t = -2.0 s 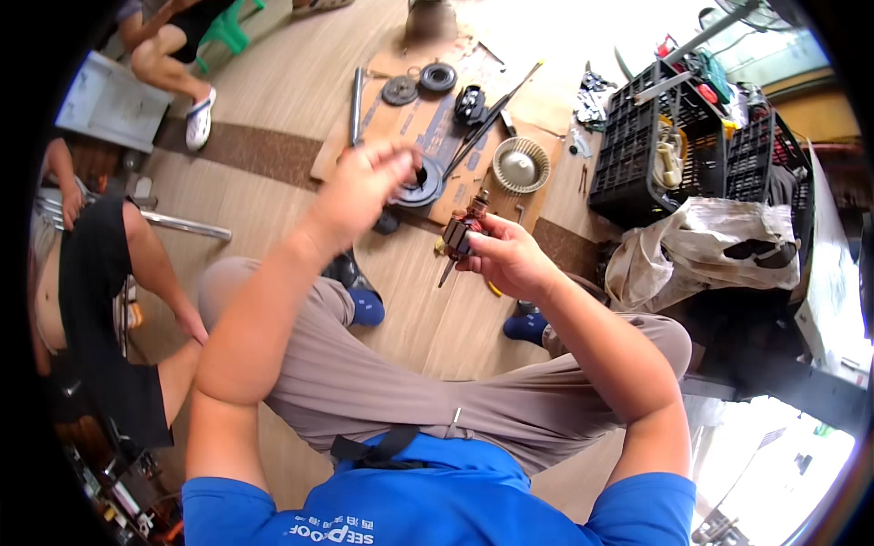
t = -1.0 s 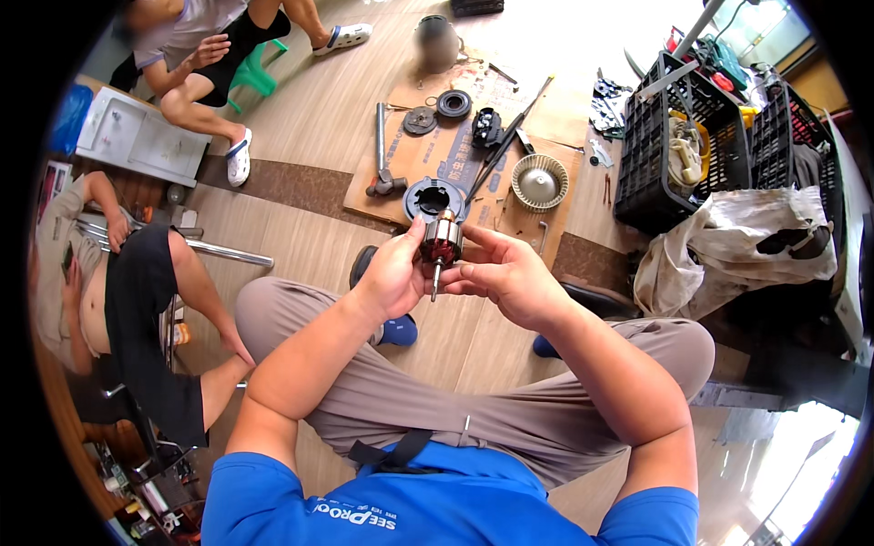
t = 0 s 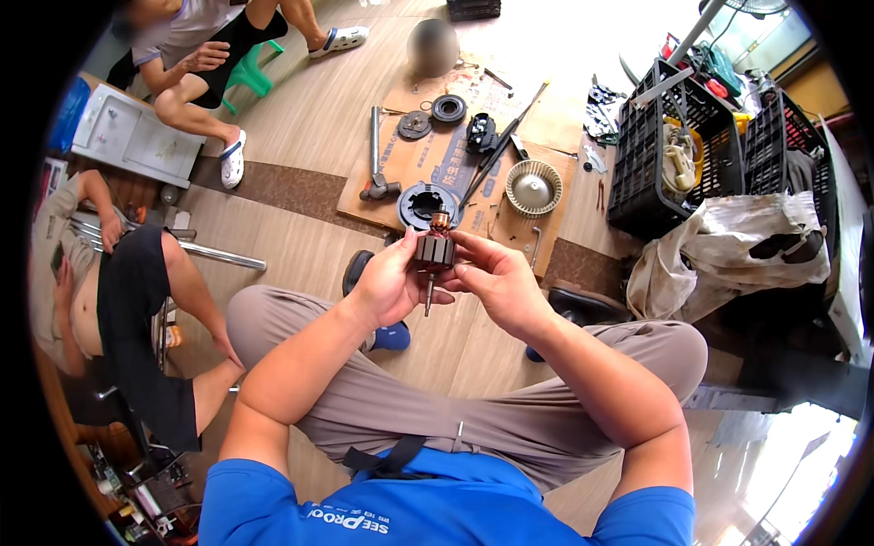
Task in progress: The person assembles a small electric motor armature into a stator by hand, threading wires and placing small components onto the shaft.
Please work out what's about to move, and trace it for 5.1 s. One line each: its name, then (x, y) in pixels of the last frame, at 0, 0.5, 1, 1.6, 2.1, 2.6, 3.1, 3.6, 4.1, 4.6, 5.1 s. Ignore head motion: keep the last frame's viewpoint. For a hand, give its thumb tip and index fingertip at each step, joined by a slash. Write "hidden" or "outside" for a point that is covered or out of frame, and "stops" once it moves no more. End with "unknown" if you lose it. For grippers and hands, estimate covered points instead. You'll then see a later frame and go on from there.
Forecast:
motor armature with copper windings: (434, 250) (437, 249) (450, 249) (455, 257) stops
left hand: (405, 225)/(448, 237) (408, 225)/(443, 226) (425, 236)/(438, 223) (431, 248)/(440, 233) (437, 259)/(441, 241) (436, 250)/(438, 237) (438, 255)/(451, 240) (436, 241)/(445, 258) stops
right hand: (460, 266)/(446, 231) (466, 266)/(458, 228) (464, 273)/(459, 232) (460, 273)/(456, 236) (458, 282)/(450, 235) (464, 269)/(457, 230) (466, 268)/(455, 230) (469, 253)/(449, 250) (473, 249)/(449, 259) (472, 251)/(448, 257) (472, 251)/(453, 244)

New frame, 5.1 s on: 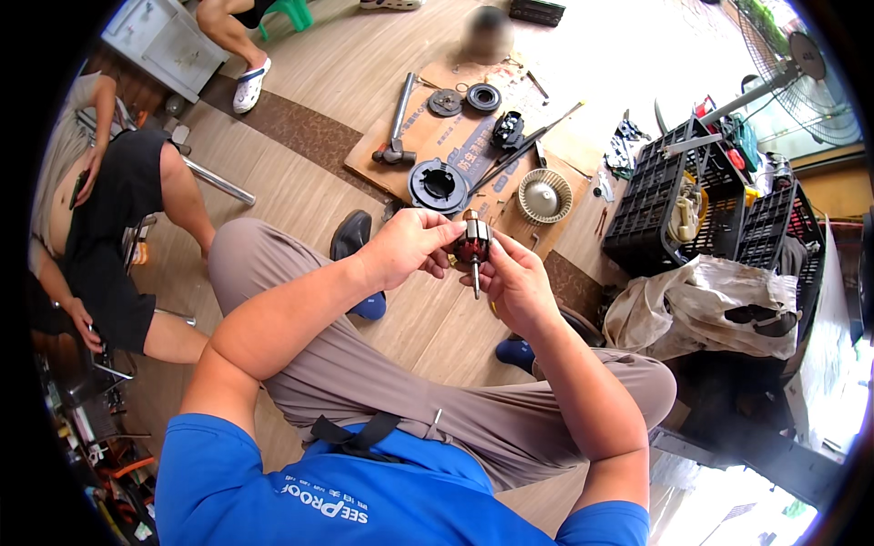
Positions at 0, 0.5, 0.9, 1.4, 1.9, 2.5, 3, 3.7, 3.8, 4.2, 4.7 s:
motor armature with copper windings: (472, 243) (476, 240) (479, 242) (480, 247) (487, 243) (482, 243) (475, 242) (471, 245) (468, 241) (466, 234) (453, 236)
yellow-handled cutting pliers: (493, 299) (493, 299) (493, 299) (493, 299) (493, 299) (493, 299) (493, 299) (493, 299) (493, 299) (493, 299) (512, 277)
left hand: (459, 222)/(458, 238) (460, 226)/(470, 226) (463, 240)/(472, 220) (463, 242)/(467, 222) (471, 260)/(487, 218) (470, 261)/(485, 216) (468, 260)/(477, 217) (469, 257)/(482, 230) (466, 244)/(479, 223) (458, 234)/(477, 217) (452, 233)/(462, 220)
right hand: (491, 239)/(471, 228) (490, 252)/(483, 218) (483, 258)/(484, 213) (485, 252)/(478, 220) (511, 245)/(493, 214) (503, 246)/(491, 215) (496, 245)/(489, 220) (497, 241)/(492, 240) (516, 222)/(507, 222) (498, 306)/(511, 299) (496, 302)/(515, 282)

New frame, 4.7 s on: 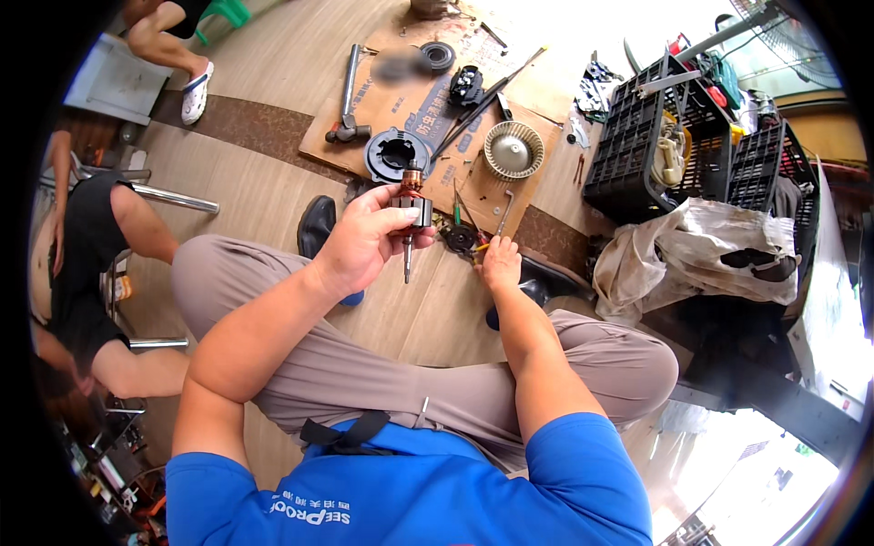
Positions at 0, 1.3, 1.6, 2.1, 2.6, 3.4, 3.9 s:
yellow-handled cutting pliers: (482, 247) (174, 464) (172, 464) outside (315, 460) (416, 344) (482, 295)
left hand: (409, 209)/(420, 192) (428, 229)/(436, 200) (416, 214)/(424, 197) (409, 208)/(422, 207) (419, 215)/(426, 212) (416, 215)/(426, 215) (415, 225)/(420, 224)
right hand: (480, 266)/(496, 242) (471, 203)/(457, 199) (426, 235)/(433, 203) (464, 246)/(463, 183) (490, 230)/(479, 193) (483, 234)/(476, 195) (476, 242)/(475, 202)

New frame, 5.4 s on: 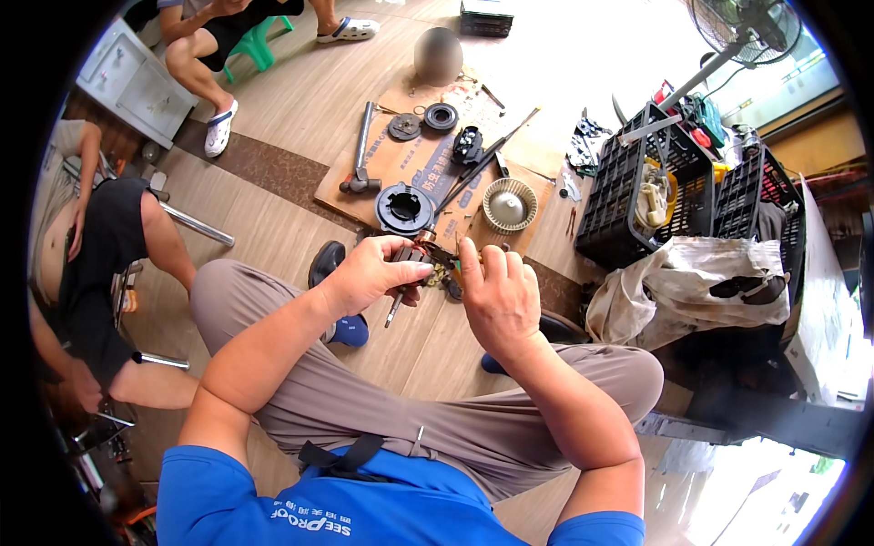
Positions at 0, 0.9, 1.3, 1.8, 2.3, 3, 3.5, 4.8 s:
motor armature with copper windings: (410, 263) (392, 235) (389, 235) (400, 244) (427, 255) (408, 235) (415, 245) (428, 273)
yellow-handled cutting pliers: (448, 259) (501, 297) (488, 280) (471, 294) (471, 294) hidden hidden hidden
left hand: (427, 264)/(428, 260) (408, 247)/(404, 222) (392, 246)/(398, 223) (421, 265)/(417, 227) (441, 284)/(429, 237) (412, 249)/(414, 215) (400, 259)/(424, 214) (412, 299)/(439, 249)
right hand: (474, 276)/(471, 243) (498, 308)/(517, 296) (482, 294)/(503, 279) (456, 225)/(453, 231) (444, 250)/(439, 250) (442, 261)/(439, 258) (462, 281)/(463, 266) (460, 272)/(448, 265)

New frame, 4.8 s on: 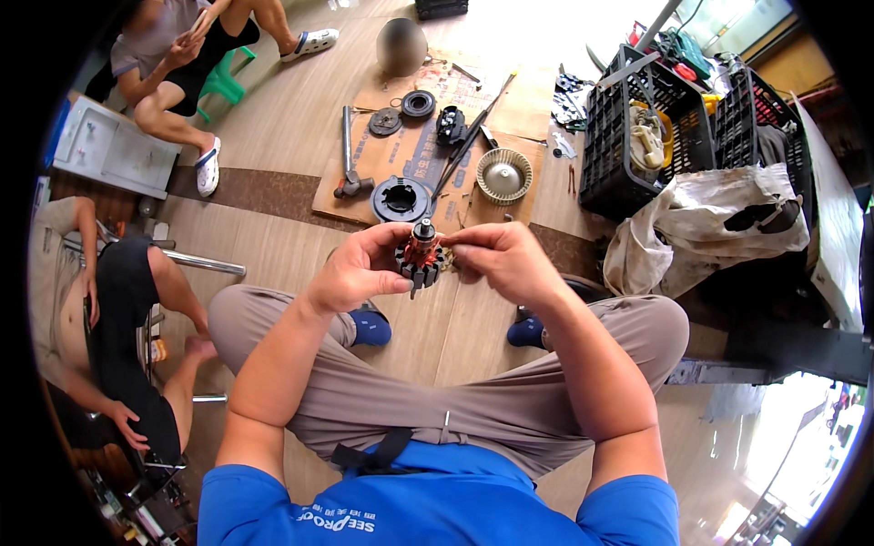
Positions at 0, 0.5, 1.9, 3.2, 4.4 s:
motor armature with copper windings: (421, 258) (393, 221) (398, 239) (355, 200) (392, 249)
left hand: (409, 287)/(427, 231) (397, 239)/(394, 199) (388, 265)/(405, 207) (334, 191)/(355, 180) (365, 268)/(390, 202)
right hand: (454, 250)/(442, 246) (459, 290)/(462, 286) (469, 239)/(469, 202) (488, 273)/(488, 268) (443, 250)/(441, 246)

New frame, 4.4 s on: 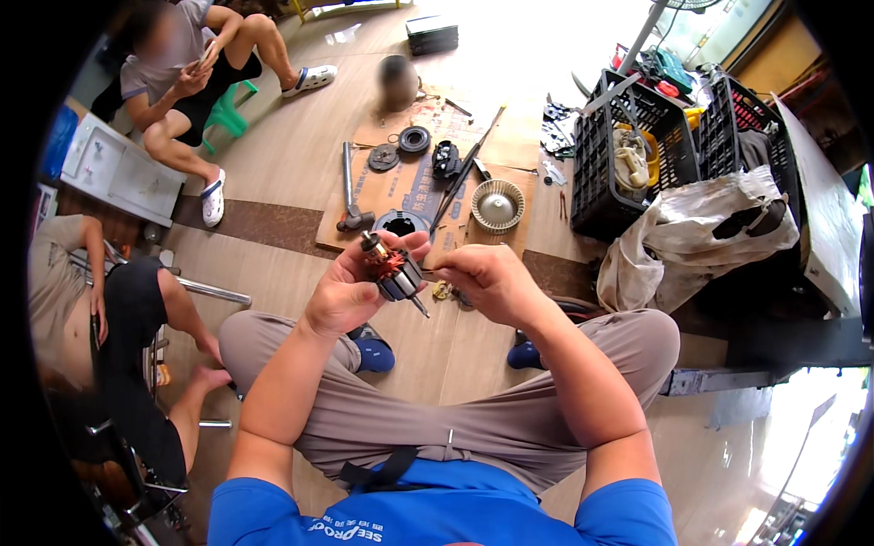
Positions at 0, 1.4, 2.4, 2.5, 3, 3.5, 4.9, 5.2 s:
motor armature with copper windings: (396, 273) (419, 285) (394, 275) (397, 266) (394, 265) (336, 256) (402, 290) (416, 291)
left hand: (372, 290)/(393, 231) (405, 290)/(423, 249) (397, 284)/(404, 253) (396, 277)/(403, 247) (393, 273)/(408, 251) (341, 242)/(357, 225) (408, 276)/(421, 267) (414, 293)/(429, 267)
right hand: (442, 275)/(440, 271) (492, 259)/(485, 253) (416, 278)/(419, 276) (414, 274)/(420, 275) (413, 283)/(412, 282) (447, 252)/(461, 249) (428, 288)/(429, 270) (440, 284)/(439, 277)

